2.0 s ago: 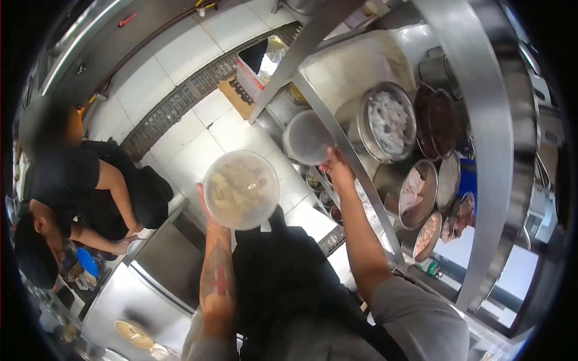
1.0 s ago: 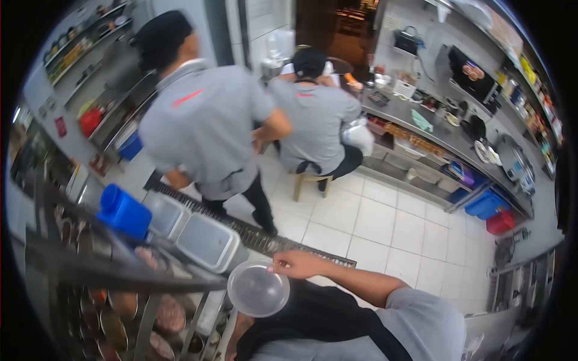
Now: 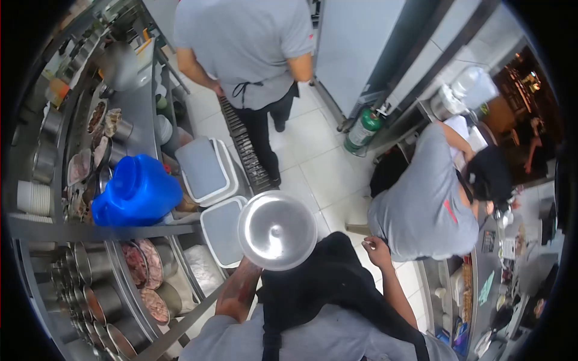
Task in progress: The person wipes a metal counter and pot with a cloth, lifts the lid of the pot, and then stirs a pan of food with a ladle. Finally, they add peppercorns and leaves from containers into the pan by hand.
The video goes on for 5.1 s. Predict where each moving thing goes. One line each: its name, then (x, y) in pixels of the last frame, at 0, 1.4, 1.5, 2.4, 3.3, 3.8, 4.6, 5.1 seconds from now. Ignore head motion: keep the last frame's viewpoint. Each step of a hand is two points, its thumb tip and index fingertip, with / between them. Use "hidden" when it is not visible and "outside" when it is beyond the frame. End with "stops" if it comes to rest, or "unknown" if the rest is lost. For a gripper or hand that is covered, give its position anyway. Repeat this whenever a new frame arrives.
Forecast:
clear plastic tub of bay leaves: hidden (221, 27) (221, 21) (158, 16) (97, 85) stops
clear round lid of the bay leaf tub: hidden (221, 27) (222, 20) (158, 16) (95, 84) stops
clear plastic tub of peppercorns: (277, 232) (231, 20) (233, 15) (171, 10) (127, 34) (109, 46) (86, 67) (81, 78)
clear round lid of the peppercorn tub: (277, 230) (232, 19) (234, 14) (172, 9) (126, 34) (109, 46) (85, 67) (78, 76)
left hand: (268, 203)/(285, 199) (207, 26)/(217, 32) (210, 18)/(216, 26) (150, 21)/(154, 23) (95, 82)/(97, 85) (94, 73)/(95, 74) (83, 73)/(85, 71) (77, 85)/(77, 84)
right hand: (361, 241)/(365, 237) (236, 7)/(236, 17) (239, 2)/(237, 13) (174, 2)/(173, 8) (128, 29)/(129, 32) (110, 41)/(111, 44) (80, 68)/(80, 70) (73, 77)/(72, 79)

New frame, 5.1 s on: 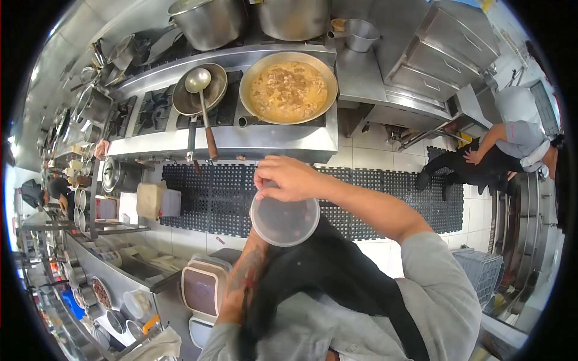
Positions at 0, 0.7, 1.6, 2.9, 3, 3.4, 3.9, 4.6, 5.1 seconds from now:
clear plastic tub of peppercorns: (284, 214) (265, 188) (250, 164) (237, 163) (229, 176) (224, 188) (213, 186) (156, 222) (141, 277)
clear round lid of the peppercorn tub: (284, 212) (264, 184) (278, 152) (268, 150) (260, 157) (252, 164) (238, 161) (160, 161) (139, 276)
left hand: (261, 187)/(283, 177) (239, 176)/(263, 165) (225, 159)/(256, 145) (210, 162)/(239, 146) (201, 180)/(226, 161) (198, 201)/(221, 179) (194, 194)/(209, 177) (150, 238)/(161, 204) (151, 289)/(148, 272)
right hand: (261, 197)/(266, 184) (239, 161)/(266, 149) (265, 163)/(263, 157) (278, 43)/(276, 40) (281, 30)/(280, 28) (233, 71)/(228, 71) (221, 185)/(219, 183) (168, 168)/(164, 148) (137, 266)/(136, 260)

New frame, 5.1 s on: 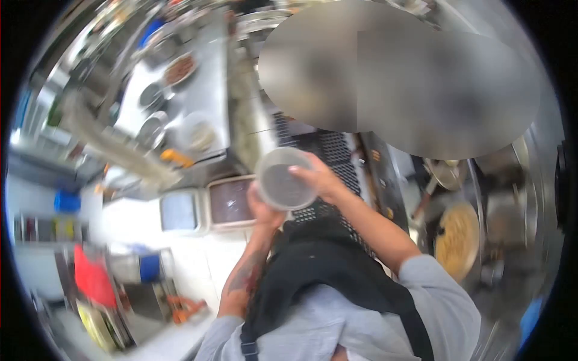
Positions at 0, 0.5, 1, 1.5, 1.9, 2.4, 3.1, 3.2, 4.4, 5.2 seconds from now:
clear plastic tub of bay leaves: (200, 134) (200, 134) (196, 148) (293, 227) (347, 272) (400, 272) (431, 283) (430, 283) (429, 272) (430, 285)
clear round lid of the bay leaf tub: (198, 131) (198, 131) (196, 146) (298, 229) (358, 282) (438, 288) (452, 284) (452, 282) (454, 269) (447, 280)
clear plastic tub of peppercorns: (285, 180) (216, 92) (198, 103) stops
clear round lid of the peppercorn tub: (286, 178) (215, 88) (195, 99) stops
left hand: (253, 179)/(273, 168) (212, 172)/(219, 172) (192, 171)/(209, 164) (279, 191)/(310, 195) (355, 235)/(375, 249) (409, 249)/(416, 262) (439, 258)/(443, 270) (436, 254)/(441, 270) (433, 243)/(442, 256) (433, 252)/(438, 271)
right hand: (292, 166)/(292, 156) (222, 85)/(229, 91) (211, 135)/(218, 137) (303, 203)/(311, 202) (384, 276)/(388, 271) (451, 289)/(449, 290) (436, 296)/(442, 288) (443, 296)/(448, 288) (451, 282)/(451, 277) (435, 284)/(437, 273)

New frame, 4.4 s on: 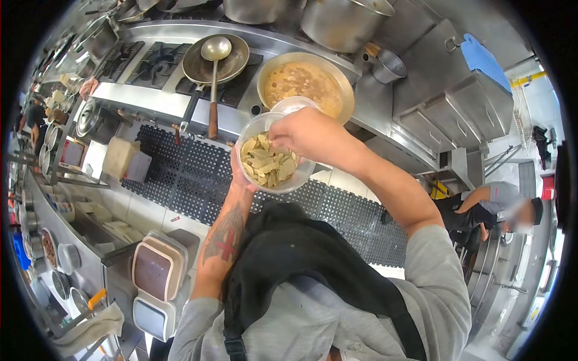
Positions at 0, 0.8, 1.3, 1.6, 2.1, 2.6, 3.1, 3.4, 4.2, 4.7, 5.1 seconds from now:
clear plastic tub of bay leaves: (274, 154) (273, 173) (269, 154) (276, 147) (237, 189) (239, 184) (259, 175) (269, 171) (284, 169) (169, 219) (114, 246)
clear round lid of the bay leaf tub: (296, 119) (278, 148) (286, 124) (299, 122) (258, 153) (263, 148) (284, 144) (284, 138) (305, 141) (221, 138) (97, 212)
handful of dried bay leaves: hidden hidden (265, 124) (325, 92) (327, 87) (322, 103) (322, 103) (322, 103) (322, 103) hidden hidden
left hand: (236, 134)/(269, 128) (241, 143)/(271, 146) (237, 130)/(272, 123) (240, 128)/(276, 121) (198, 228)/(226, 214) (199, 190)/(227, 178) (224, 159)/(260, 149) (235, 152)/(260, 147) (250, 145)/(283, 139) unknown
right hand: (280, 143)/(275, 140) (267, 167)/(252, 158) (284, 128)/(282, 118) (309, 100)/(302, 92) (325, 77)/(325, 72) (337, 75)/(338, 78) (342, 75)/(339, 75) (298, 137)/(294, 129) (330, 88)/(324, 82) (218, 132)/(214, 109) (105, 181)/(103, 168)

